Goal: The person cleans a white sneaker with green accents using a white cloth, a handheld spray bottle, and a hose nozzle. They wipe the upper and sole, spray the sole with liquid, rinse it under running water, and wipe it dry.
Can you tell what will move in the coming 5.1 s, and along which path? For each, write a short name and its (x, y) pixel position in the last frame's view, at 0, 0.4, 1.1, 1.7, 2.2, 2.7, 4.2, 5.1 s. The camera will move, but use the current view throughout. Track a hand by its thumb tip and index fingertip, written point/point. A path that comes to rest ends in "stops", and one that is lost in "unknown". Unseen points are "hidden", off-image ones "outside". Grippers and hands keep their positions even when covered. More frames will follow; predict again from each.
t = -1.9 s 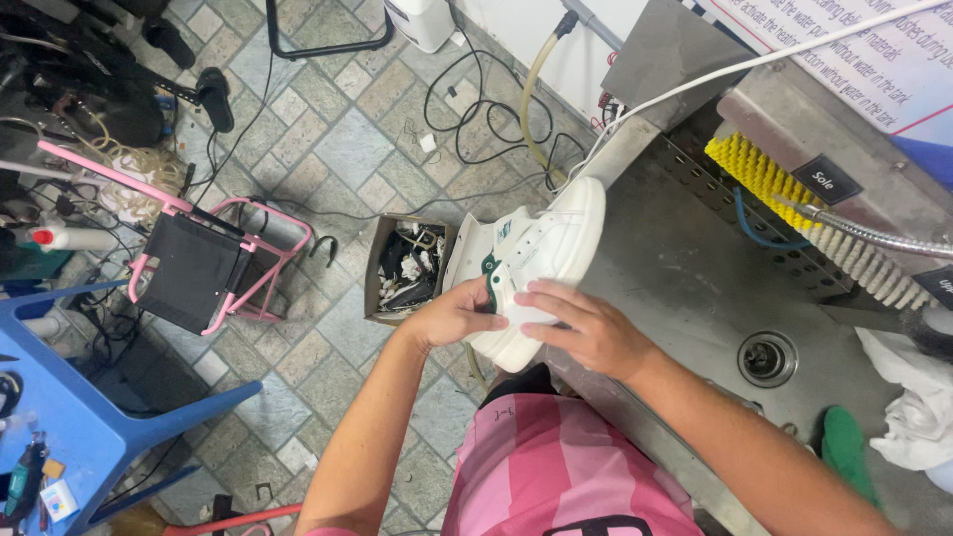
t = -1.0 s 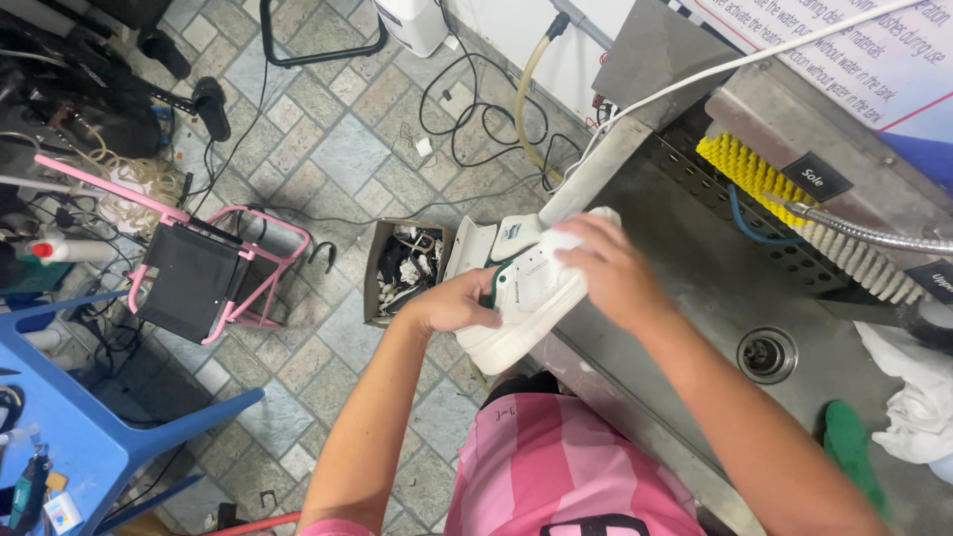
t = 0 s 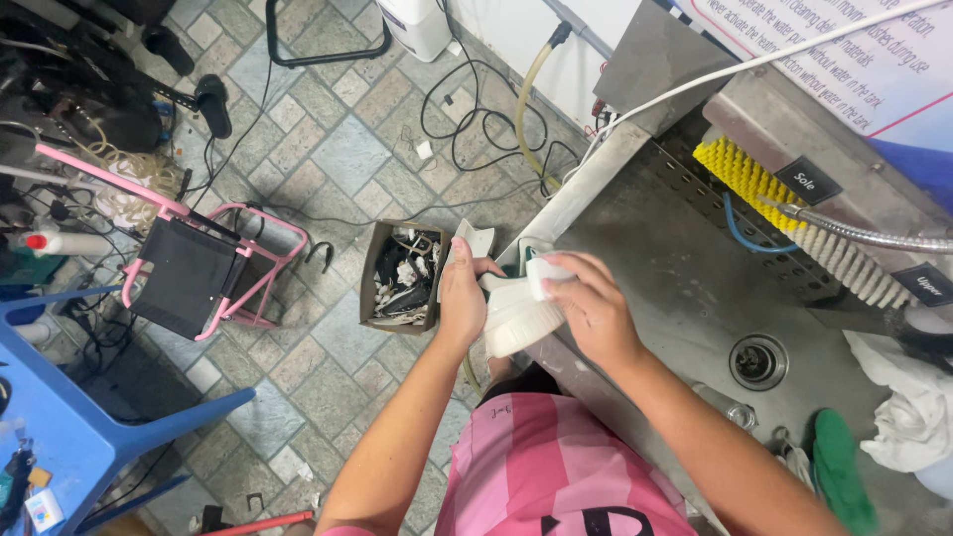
white sneaker with green accents and clean sole: (518, 305) (528, 314) (503, 290) (509, 285) (524, 272) (524, 272) (507, 265) (525, 256)
small white cleaning sponge: (546, 277) (544, 292) (575, 255) (526, 253) (472, 303) (478, 299) (592, 246) (587, 290)
left hand: (455, 241)/(500, 281) (494, 230)/(523, 274) (406, 264)/(436, 277) (494, 342)/(452, 279) (494, 335)/(455, 273) (490, 333)/(468, 265) (474, 321)/(448, 257) (481, 314)/(456, 250)
right hand: (550, 296)/(542, 286) (552, 312)/(539, 307) (566, 274)/(579, 256) (529, 269)/(526, 256) (502, 298)/(490, 298) (501, 312)/(485, 309) (588, 269)/(592, 263) (597, 297)/(588, 276)

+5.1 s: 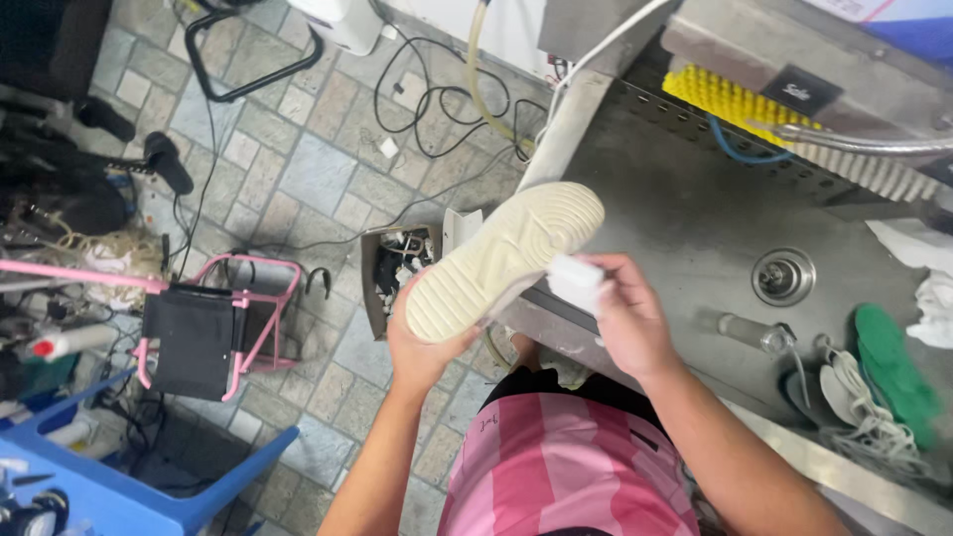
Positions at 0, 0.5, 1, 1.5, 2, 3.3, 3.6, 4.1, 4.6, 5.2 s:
white sneaker with green accents and clean sole: (503, 259) (643, 349) (850, 529) outside outside outside outside outside outside outside
small white cleaning sponge: (576, 281) (827, 437) outside outside outside outside outside outside outside outside
left hand: (476, 333)/(432, 273) (586, 406)/(558, 325) (775, 506)/(764, 475) outside outside outside outside outside outside outside
right hand: (588, 287)/(573, 266) (839, 439)/(831, 398) outside outside outside outside outside outside outside outside

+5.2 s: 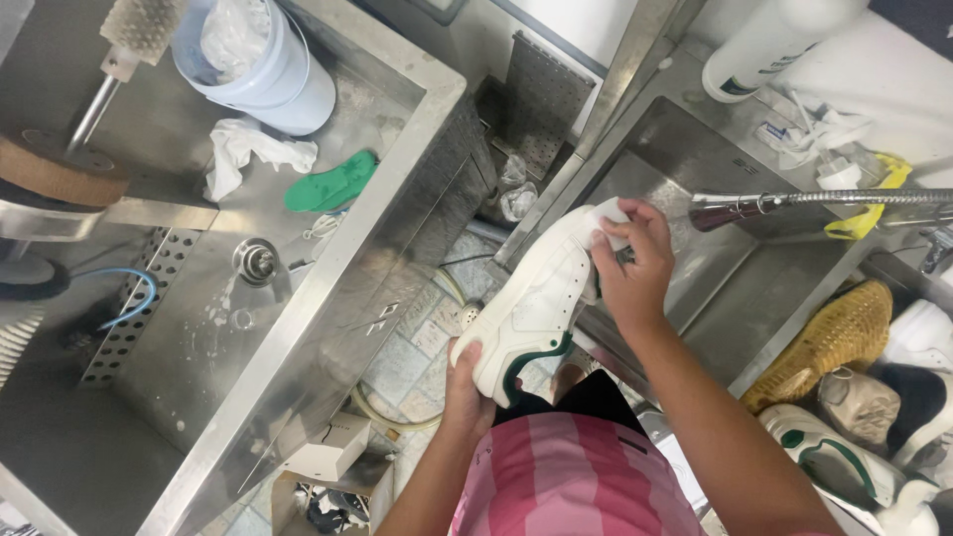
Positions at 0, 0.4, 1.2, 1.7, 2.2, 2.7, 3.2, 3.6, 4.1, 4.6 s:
white sneaker with green accents and clean sole: (533, 302) (537, 298) (485, 283) (491, 280) (488, 276) (482, 271) (480, 285) (471, 307) (475, 309) (476, 301)
small white cleaning sponge: (610, 223) (606, 229) (825, 230) (688, 196) (736, 225) (738, 269) (745, 267) (740, 179) (724, 176) (700, 192)
chrome flexible faucet hose with spray nozzle: (744, 205) (744, 205) (744, 205) (785, 165) (781, 170) (783, 221) (775, 229) (806, 145) (777, 142) (737, 153)
left hand: (472, 342)/(478, 336) (475, 335)/(499, 322) (428, 331)/(445, 310) (438, 321)/(458, 306) (435, 317)/(459, 303) (429, 314)/(458, 300) (421, 333)/(453, 316) (413, 355)/(445, 336) (413, 359)/(441, 333) (413, 352)/(442, 324)
right hand: (591, 238)/(595, 229) (598, 248)/(602, 244) (842, 190)/(855, 186) (714, 151)/(729, 145) (728, 180)/(735, 161) (720, 228)/(709, 219) (727, 233)/(761, 244) (748, 138)/(765, 134) (726, 133)/(734, 122) (683, 162)/(691, 143)

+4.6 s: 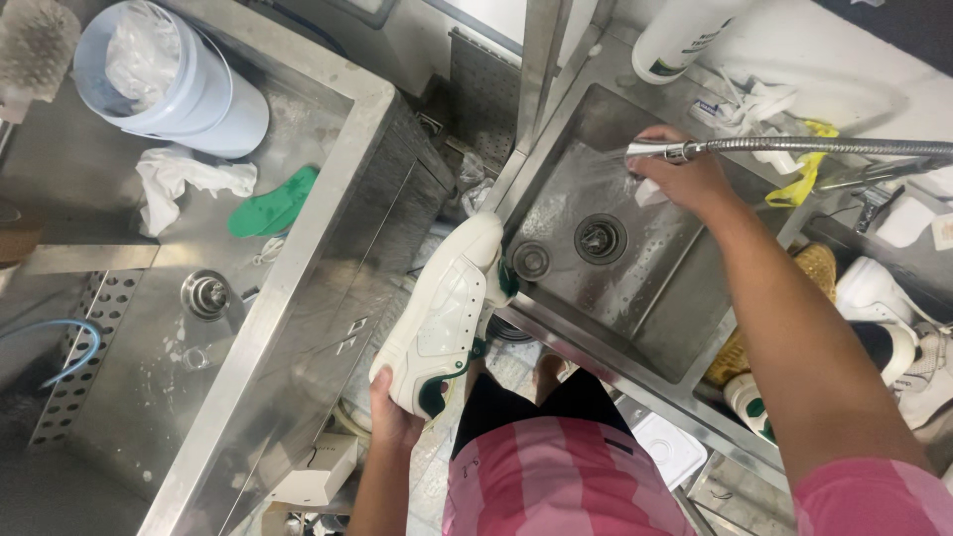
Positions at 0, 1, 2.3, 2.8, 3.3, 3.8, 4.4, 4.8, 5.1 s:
white sneaker with green accents and clean sole: (444, 313) (460, 313) (450, 307) (492, 301) (543, 270) (606, 191) (602, 196) (565, 219) (565, 219)
small white cleaning sponge: (649, 192) hidden (690, 231) (695, 257) (698, 280) (741, 267) (817, 230) (819, 230) (830, 239)
chrome flexible faucet hose with spray nozzle: (675, 150) (754, 184) (709, 189) (710, 231) (712, 232) (696, 227) stops
left hand: (382, 369)/(411, 339) (394, 362)/(413, 337) (388, 363)/(426, 336) (429, 350)/(460, 322) (486, 310)/(496, 294) (601, 215)/(562, 193) (558, 201)/(565, 217) (599, 250)/(606, 247) (628, 257)/(633, 253)
right hand: (631, 164)/(637, 146) (724, 203)/(749, 173) (660, 214)/(656, 179) (675, 260)/(665, 226) (675, 255)/(696, 225) (745, 240)/(765, 212) (837, 201)/(867, 189) (859, 215)/(859, 207) (865, 223)/(865, 214)

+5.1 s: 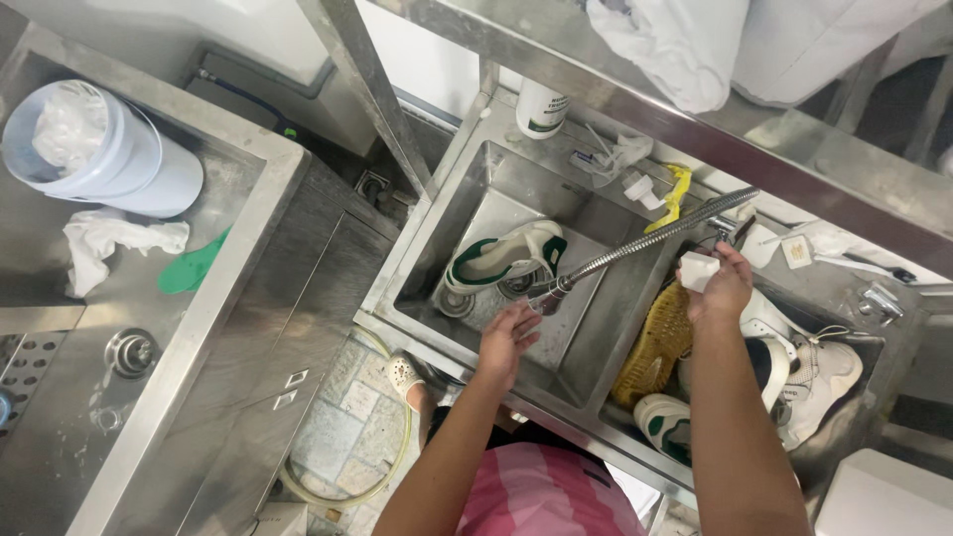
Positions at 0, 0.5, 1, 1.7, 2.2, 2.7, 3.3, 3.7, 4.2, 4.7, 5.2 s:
white sneaker with green accents and dirty sole: (669, 427) (669, 427) (669, 427) (669, 427) (669, 427) (645, 383) (643, 406) (383, 533) outside outside outside
small white cleaning sponge: (698, 271) (750, 250) (721, 296) (632, 360) (537, 434) (648, 468) (655, 434) (504, 414) (276, 516) (240, 436) (182, 479)
chrome flexible faucet hose with spray nozzle: (560, 286) (560, 286) (574, 296) (534, 404) (534, 404) (534, 404) (534, 404) (534, 404) hidden hidden hidden
left hand: (515, 310)/(523, 304) (529, 320)/(541, 314) (559, 317)/(546, 288) (334, 519)/(329, 502) (519, 488)/(506, 444) (568, 387)/(588, 367) (565, 391)/(553, 371) outside/(342, 528) outside outside outside
right hand: (723, 254)/(722, 246) (778, 239)/(772, 222) (741, 269)/(735, 266) (649, 327)/(626, 324) (558, 406)/(542, 405) (658, 452)/(647, 430) (669, 420)/(652, 417) (488, 410)/(494, 425) (246, 533)/(236, 522) (236, 471)/(234, 429) outside

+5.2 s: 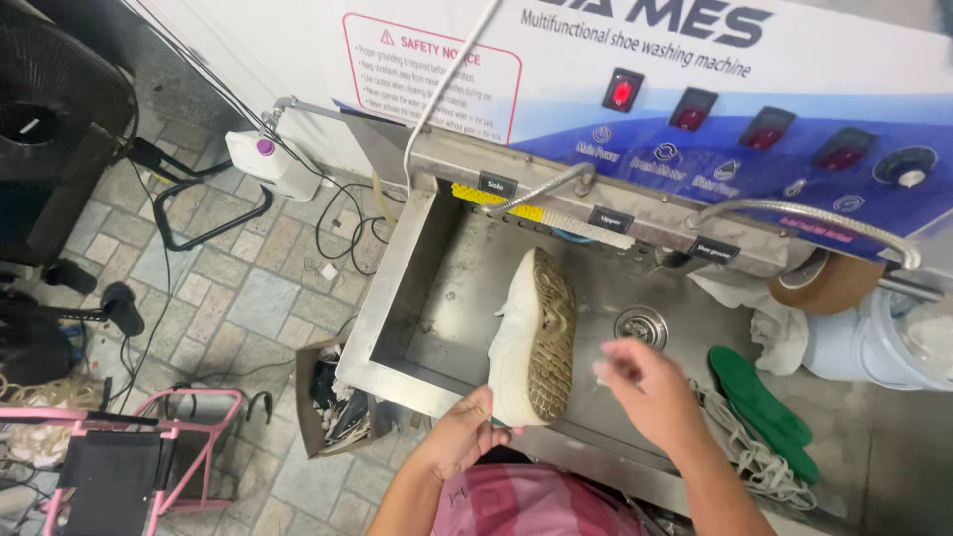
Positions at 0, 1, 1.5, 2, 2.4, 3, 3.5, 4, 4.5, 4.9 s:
white sneaker with green accents and dirty sole: (535, 337) (478, 285) (507, 275) (491, 254) (487, 251) (473, 258) (502, 289) (496, 292) (496, 257) (506, 245)
small white cleaning sponge: (668, 435) (641, 378) stops
left hand: (489, 388)/(515, 391) (426, 323)/(456, 334) (456, 264)/(460, 258) (492, 188)/(514, 186) (487, 180)/(517, 180) (471, 186)/(503, 186) (464, 218)/(504, 217) (433, 222)/(472, 217) (451, 258)/(437, 215) (470, 245)/(463, 204)
right hand: (601, 372)/(608, 355) (602, 269)/(598, 279) (510, 299)/(515, 290) (501, 245)/(505, 233) (496, 243)/(498, 231) (478, 255)/(486, 247) (522, 343)/(534, 309) (548, 360)/(555, 313) (617, 277)/(566, 276) (586, 270)/(572, 258)

